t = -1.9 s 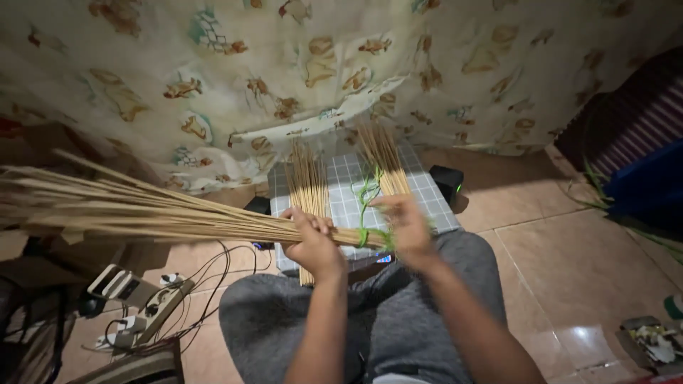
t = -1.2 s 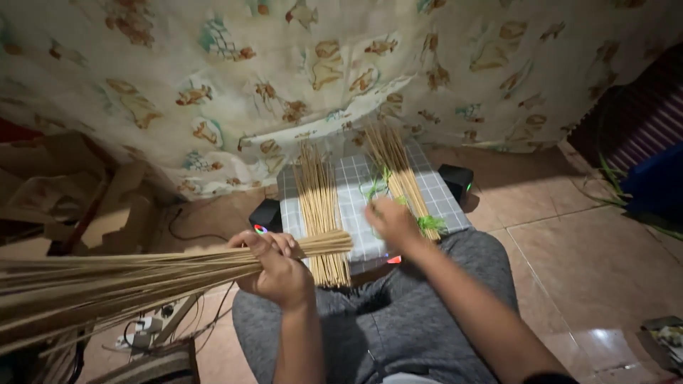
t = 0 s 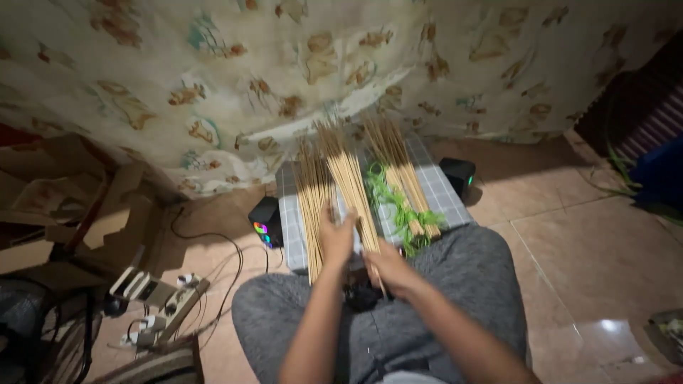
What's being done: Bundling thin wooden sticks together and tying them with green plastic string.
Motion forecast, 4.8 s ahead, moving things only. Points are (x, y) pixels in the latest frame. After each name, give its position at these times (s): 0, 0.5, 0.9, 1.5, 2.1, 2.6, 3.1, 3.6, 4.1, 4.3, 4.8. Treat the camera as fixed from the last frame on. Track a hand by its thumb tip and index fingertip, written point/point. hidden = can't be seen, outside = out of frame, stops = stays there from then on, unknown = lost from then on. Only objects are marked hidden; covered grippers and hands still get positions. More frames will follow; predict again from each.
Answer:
bundle of thin wooden sticks: (350, 194) (327, 204) (328, 202) hidden hidden hidden hidden hidden hidden hidden hidden
bundle of thin wooden sticks: (407, 176) (407, 176) (407, 176) (407, 176) (403, 165) (422, 174) (426, 174) (344, 155) (265, 142) (269, 141) (263, 143)
green plastic string: (430, 219) (430, 219) (430, 219) (430, 219) (423, 212) (440, 212) (440, 222) (412, 255) (377, 258) (371, 259) (362, 244)
left hand: (355, 209)/(327, 201) (333, 240)/(324, 229) (333, 236)/(320, 224) (343, 235)/(325, 221) (327, 226)/(303, 205) (313, 224)/(286, 201) (311, 240)/(304, 229) (370, 209)/(364, 188) (328, 187)/(331, 158) (327, 183)/(333, 141) (322, 173)/(329, 155)
right hand: (366, 253)/(366, 250) (341, 248)/(352, 235) (343, 234)/(356, 224) (381, 231)/(378, 224) (419, 207)/(428, 194) (432, 203)/(443, 195) (438, 214)/(450, 204) (411, 244)/(401, 218) (374, 245)/(354, 204) (363, 253)/(355, 213) (360, 253)/(368, 215)

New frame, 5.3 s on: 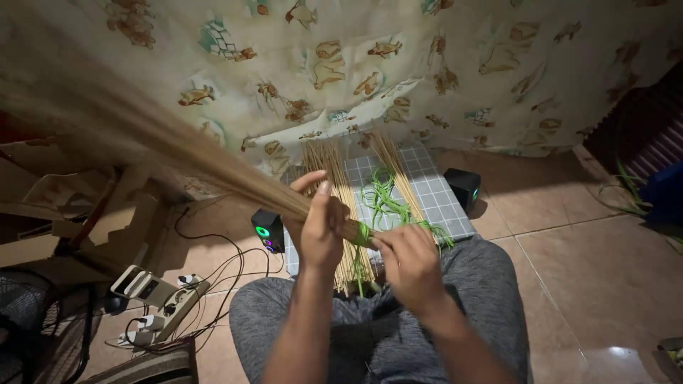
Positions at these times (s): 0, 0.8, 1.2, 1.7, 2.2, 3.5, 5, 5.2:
bundle of thin wooden sticks: (219, 169) (228, 225) (210, 229) (194, 241) (172, 256) (292, 233) (336, 210) (335, 208)
green plastic string: (364, 238) (369, 203) (359, 212) (353, 227) (455, 204) (390, 206) stops
left hand: (326, 185)/(322, 173) (269, 189)/(268, 192) (257, 196)/(253, 200) (263, 211)/(256, 216) (231, 215)/(222, 220) (341, 246)/(335, 237) (341, 218)/(323, 214) (335, 222)/(317, 208)
right hand: (375, 238)/(372, 238) (441, 224)/(435, 227) (441, 230)/(436, 245) (443, 202)/(435, 203) (492, 185)/(481, 185) (385, 204)/(401, 198) (349, 239)/(359, 232) (351, 234)/(360, 221)

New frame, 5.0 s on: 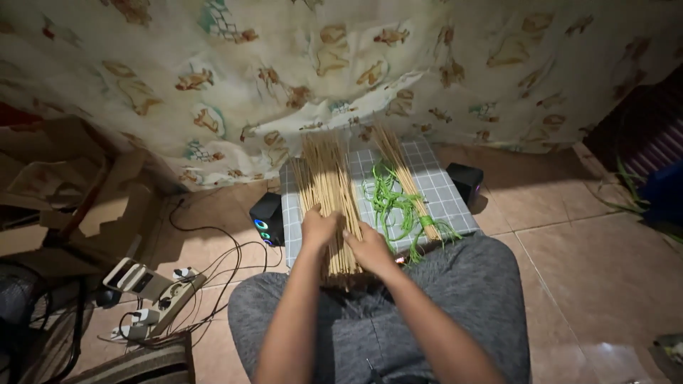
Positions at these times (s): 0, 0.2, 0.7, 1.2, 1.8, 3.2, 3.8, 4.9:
bundle of thin wooden sticks: (407, 181) (407, 181) (407, 181) (407, 181) (407, 181) (419, 168) (410, 164) (219, 161)
green plastic string: (427, 223) (427, 223) (427, 223) (427, 223) (427, 223) (444, 209) (440, 214) (370, 249)
left hand: (338, 212)/(319, 207) (332, 216)/(314, 201) (328, 215)/(317, 206) (340, 224)/(327, 208) (321, 227)/(309, 222) (327, 226)/(318, 221) (327, 225)/(317, 220) (321, 179)/(329, 168)
right hand: (347, 234)/(356, 226) (349, 228)/(358, 215) (341, 237)/(346, 216) (352, 242)/(349, 220) (449, 202)/(453, 193) (431, 214)/(441, 203) (435, 208)/(437, 199) (382, 247)/(380, 211)

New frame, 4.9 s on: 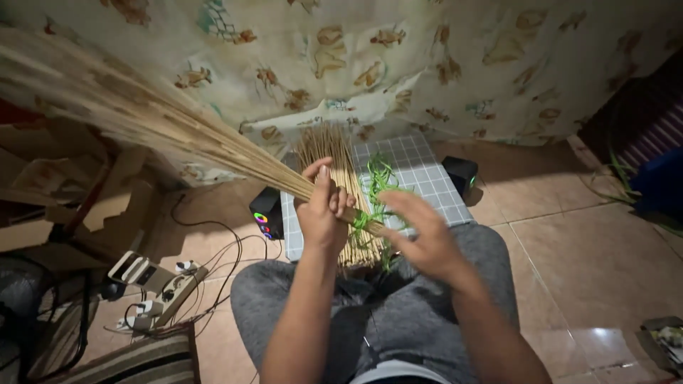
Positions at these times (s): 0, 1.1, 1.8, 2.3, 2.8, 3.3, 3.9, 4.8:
bundle of thin wooden sticks: (229, 149) (251, 199) (281, 208) (244, 242) (213, 210) (199, 237) (206, 262) (216, 271)
green plastic string: (364, 221) (371, 251) (361, 225) (362, 218) (356, 229) (356, 225) (360, 226) (370, 229)
left hand: (321, 170)/(327, 160) (321, 206)/(329, 202) (310, 202)/(315, 203) (311, 212)/(306, 217) (306, 209)/(290, 213) (304, 213)/(309, 217) (315, 217)/(301, 224) (345, 217)/(343, 223)
right hand: (378, 233)/(375, 199) (407, 211)/(404, 218) (398, 244)/(395, 228) (367, 229)/(369, 228) (372, 235)/(370, 247) (368, 224)/(366, 223) (385, 225)/(390, 239) (371, 230)/(382, 242)

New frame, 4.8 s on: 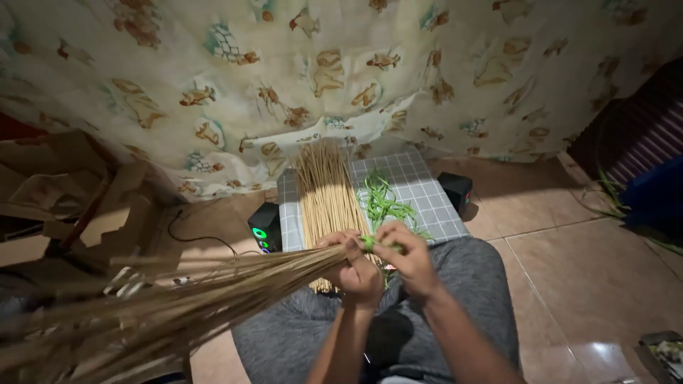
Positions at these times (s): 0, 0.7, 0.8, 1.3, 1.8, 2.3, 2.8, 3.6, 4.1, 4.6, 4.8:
bundle of thin wooden sticks: (219, 286) (189, 283) (186, 267) (245, 186) (223, 183) (244, 217) (223, 229) (209, 228) (323, 222) (339, 206) (336, 200)
green plastic string: (370, 244) (336, 224) (342, 227) (363, 259) (375, 221) (393, 212) (428, 215) (388, 196) (398, 206) stops
left hand: (346, 233)/(344, 239) (282, 223)/(269, 230) (279, 225)/(265, 229) (315, 213)/(305, 204) (308, 193)/(296, 189) (297, 194)/(301, 193) (268, 203)/(273, 195) (275, 215)/(288, 215) (344, 227)/(352, 239) (354, 235)/(351, 239) (347, 222)/(340, 225)
right hand: (371, 246)/(382, 258) (385, 284)/(388, 287) (389, 257)/(387, 253) (379, 247)/(372, 250) (453, 210)/(449, 224) (518, 211)/(519, 218) (530, 208)/(528, 200) (387, 197)/(388, 192) (377, 243)/(379, 233) (359, 253)/(354, 261) (354, 236)/(351, 240)

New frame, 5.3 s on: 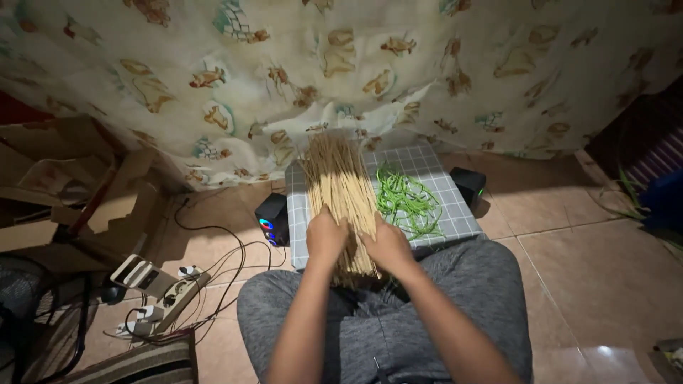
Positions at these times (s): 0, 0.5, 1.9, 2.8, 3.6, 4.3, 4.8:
handful of thin wooden sticks: hidden hidden hidden (327, 202) (321, 208) (320, 210) (319, 185)
left hand: (343, 220)/(325, 211) (338, 217)/(318, 210) (331, 221)/(314, 223) (340, 220)/(326, 217) (331, 207)/(333, 215) (334, 213)/(333, 217) (337, 218)/(335, 220)

